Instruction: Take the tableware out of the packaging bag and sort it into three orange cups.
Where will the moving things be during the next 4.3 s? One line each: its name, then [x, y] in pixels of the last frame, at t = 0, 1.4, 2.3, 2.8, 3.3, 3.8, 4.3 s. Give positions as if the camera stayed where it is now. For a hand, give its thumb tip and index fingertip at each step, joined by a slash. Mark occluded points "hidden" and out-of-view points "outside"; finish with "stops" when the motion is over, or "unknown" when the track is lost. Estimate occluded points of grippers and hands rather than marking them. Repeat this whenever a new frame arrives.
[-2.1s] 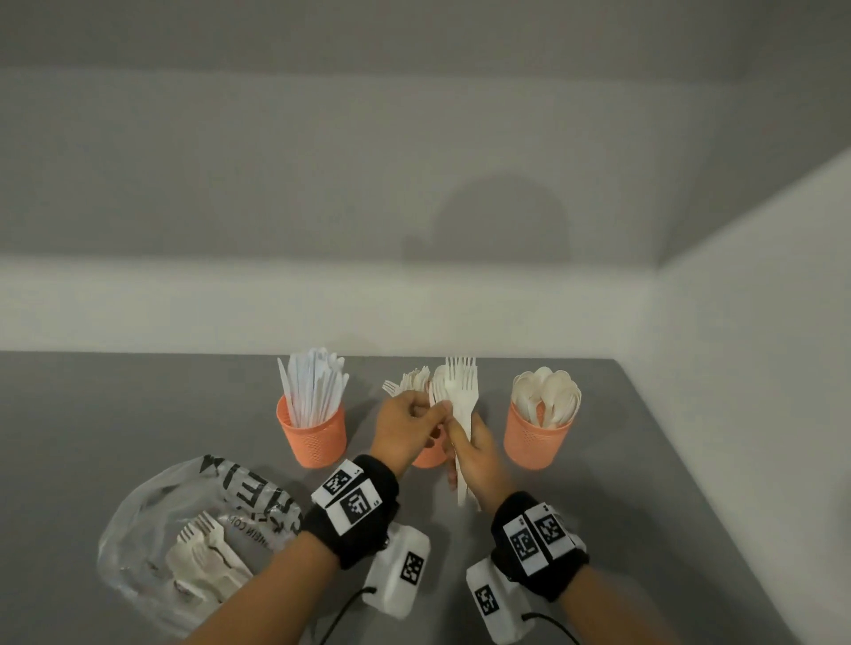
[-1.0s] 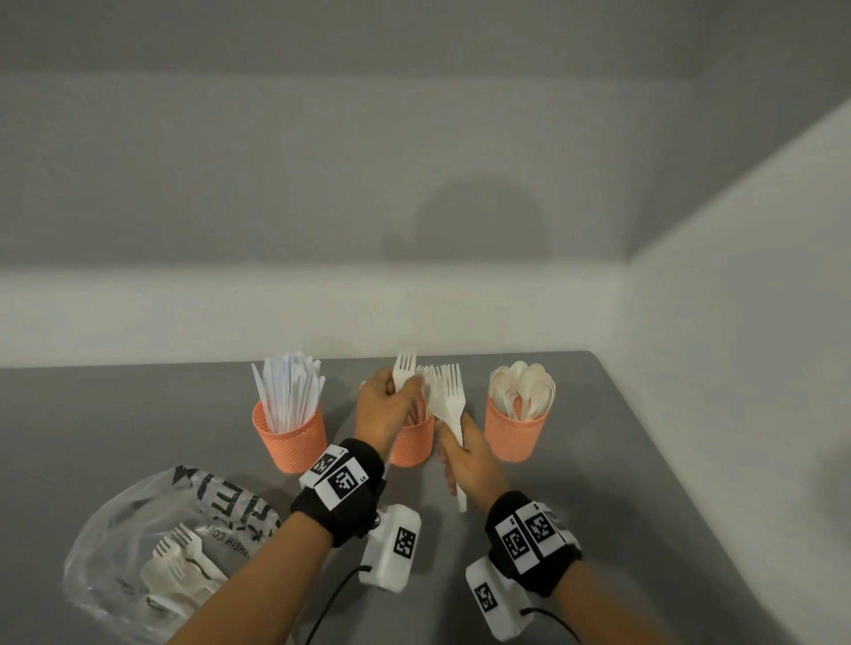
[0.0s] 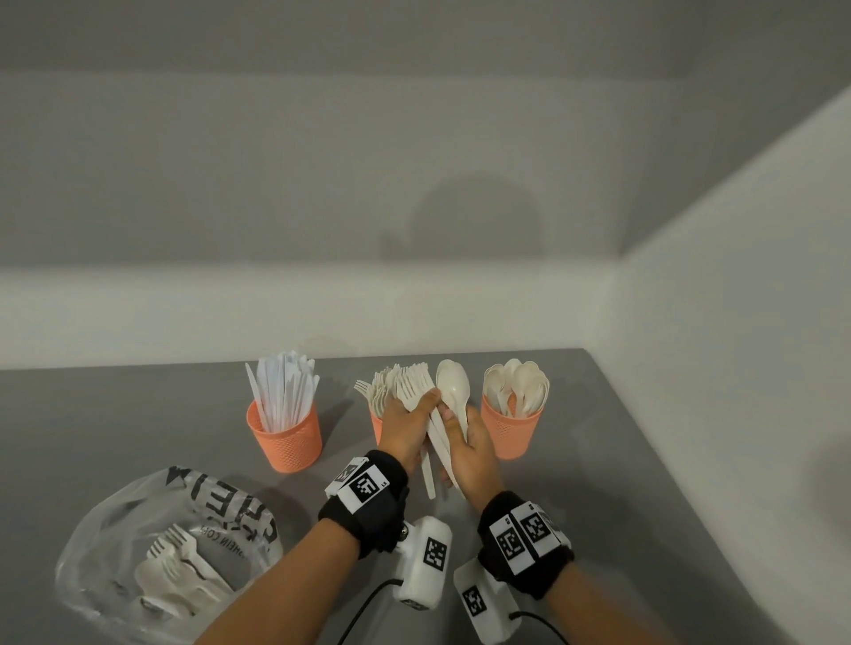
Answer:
small bunch of white cutlery, mostly spoons: [455, 412] [452, 428] [489, 437] [548, 357] [511, 383] hidden hidden
bunch of white plastic forks: [415, 415] [402, 393] [445, 399] [398, 327] [417, 381] hidden hidden
left hand: [436, 392]/[437, 393] [430, 378]/[430, 395] [475, 385]/[475, 409] [412, 309]/[420, 313] [423, 371]/[432, 349] [440, 388]/[430, 387] [438, 359]/[409, 321]
right hand: [447, 407]/[438, 407] [441, 406]/[418, 418] [473, 404]/[460, 396] [556, 341]/[547, 326] [513, 388]/[496, 356] [500, 379]/[501, 373] [472, 354]/[487, 325]

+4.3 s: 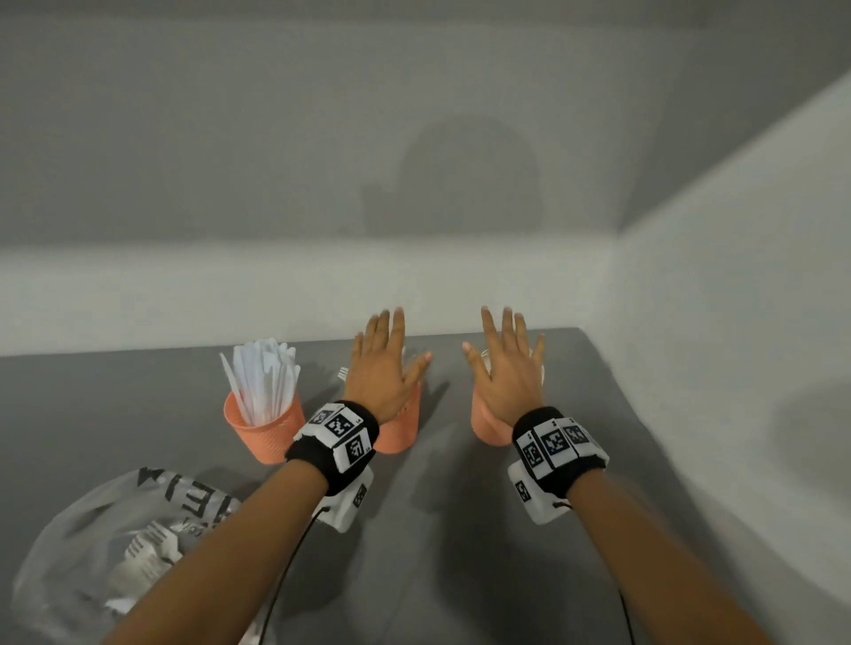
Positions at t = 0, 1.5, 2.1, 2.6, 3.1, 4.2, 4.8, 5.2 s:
clear plastic packaging bag: [117, 545] [123, 609] [118, 599] [108, 579] stops
large bunch of white cutlery, mostly spoons: [150, 561] [170, 559] [158, 526] [268, 415] [413, 386] [411, 419] [408, 413] [398, 415]
white plastic knife: hidden hidden hidden hidden hidden [374, 360] [322, 359] [236, 355]
left hand: [428, 348]/[396, 306] [44, 599]/[83, 527] [33, 544]/[77, 541] [125, 427]/[143, 425] [359, 414]/[410, 435] [386, 349]/[400, 369] [275, 301]/[278, 308] [217, 322]/[217, 294]
right hand: [464, 343]/[481, 309] [150, 603]/[185, 561] [140, 580]/[144, 546] [235, 420]/[231, 423] [381, 385]/[389, 380] [381, 410]/[375, 410] [380, 404]/[370, 411] [367, 405]/[379, 393]

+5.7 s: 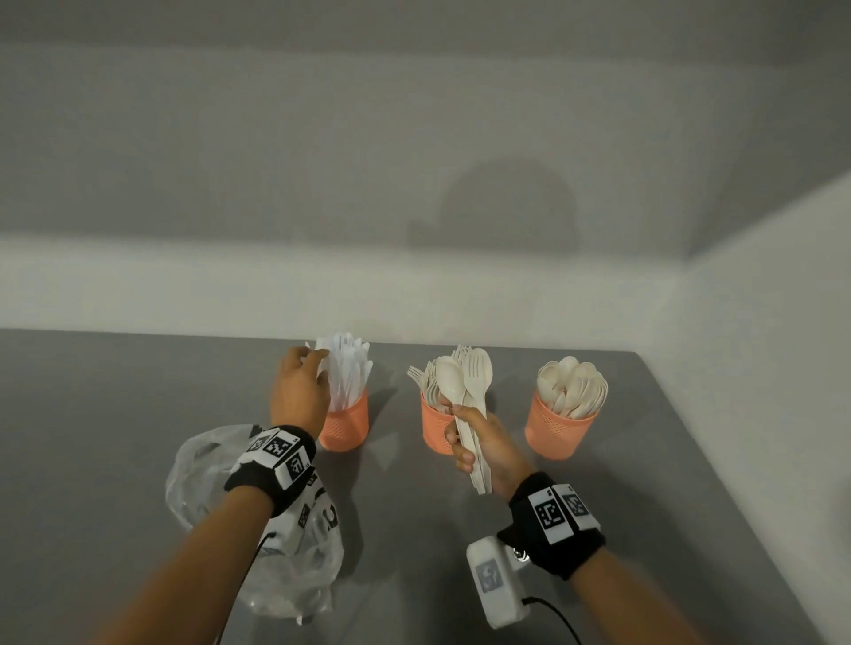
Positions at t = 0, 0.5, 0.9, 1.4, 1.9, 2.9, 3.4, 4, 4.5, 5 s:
large bunch of white cutlery, mostly spoons: [471, 415] [472, 411] [473, 413] [489, 430] [482, 435] [498, 446] [482, 445] [499, 443] [504, 446] [526, 454]
bunch of white plastic forks: hidden hidden hidden [441, 391] [437, 382] [398, 356] [446, 403] [448, 416] [450, 417] [437, 420]
left hand: [320, 372]/[322, 349] [454, 376]/[440, 359] [485, 403]/[458, 394] [428, 355]/[428, 365] [458, 374]/[461, 389] [398, 333]/[410, 333] [475, 388]/[467, 386] [485, 394]/[483, 396] [466, 391]/[478, 398] [454, 382]/[462, 400]
right hand: [450, 406]/[436, 411] [447, 399]/[446, 389] [461, 421]/[450, 412] [475, 415]/[464, 430] [465, 435]/[455, 440] [483, 427]/[478, 447] [457, 423]/[451, 450] [487, 410]/[466, 440] [489, 419]/[468, 444] [511, 425]/[485, 432]

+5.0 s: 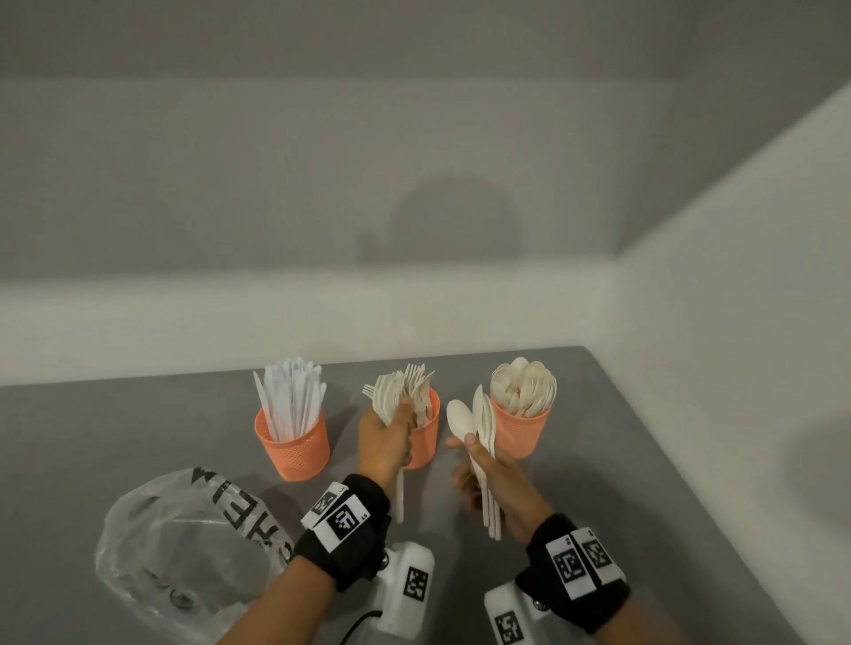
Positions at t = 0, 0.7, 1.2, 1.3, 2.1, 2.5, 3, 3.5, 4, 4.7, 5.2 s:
large bunch of white cutlery, mostly spoons: [483, 459] [476, 461] [474, 458] [472, 459] [472, 458] [470, 458] [466, 471] [507, 467] [549, 347] [525, 369] hidden
bunch of white plastic forks: [394, 436] [408, 432] [421, 426] [419, 425] [426, 423] [416, 415] [415, 436] [466, 418] [380, 343] [408, 380] hidden
left hand: [407, 396]/[416, 413] [434, 405]/[433, 423] [452, 400]/[457, 417] [440, 400]/[451, 416] [458, 394]/[452, 424] [435, 382]/[450, 411] [447, 391]/[455, 426] [502, 398]/[486, 393] [385, 303]/[398, 338] [417, 361]/[413, 379] [432, 370]/[427, 336]
right hand: [466, 432]/[442, 442] [457, 434]/[429, 443] [465, 415]/[425, 446] [465, 417]/[425, 440] [454, 421]/[429, 457] [445, 423]/[428, 444] [457, 433]/[424, 469] [482, 438]/[467, 436] [556, 333]/[545, 322] [515, 362]/[517, 334] [509, 344]/[503, 335]

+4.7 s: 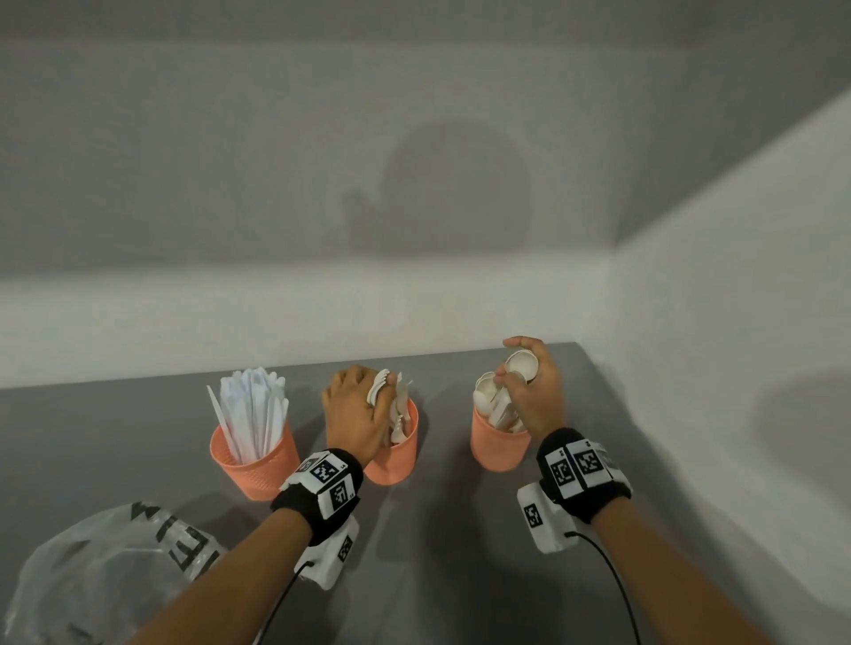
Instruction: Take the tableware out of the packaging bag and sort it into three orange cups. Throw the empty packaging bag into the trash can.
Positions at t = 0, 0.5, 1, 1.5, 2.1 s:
left hand: [390, 378]/[388, 393] [407, 386]/[402, 348] [428, 419]/[400, 383] [414, 395]/[387, 377] [393, 364]/[355, 328]
right hand: [502, 375]/[504, 345] [495, 355]/[489, 343] [461, 387]/[477, 361] [484, 391]/[484, 387] [459, 351]/[483, 314]

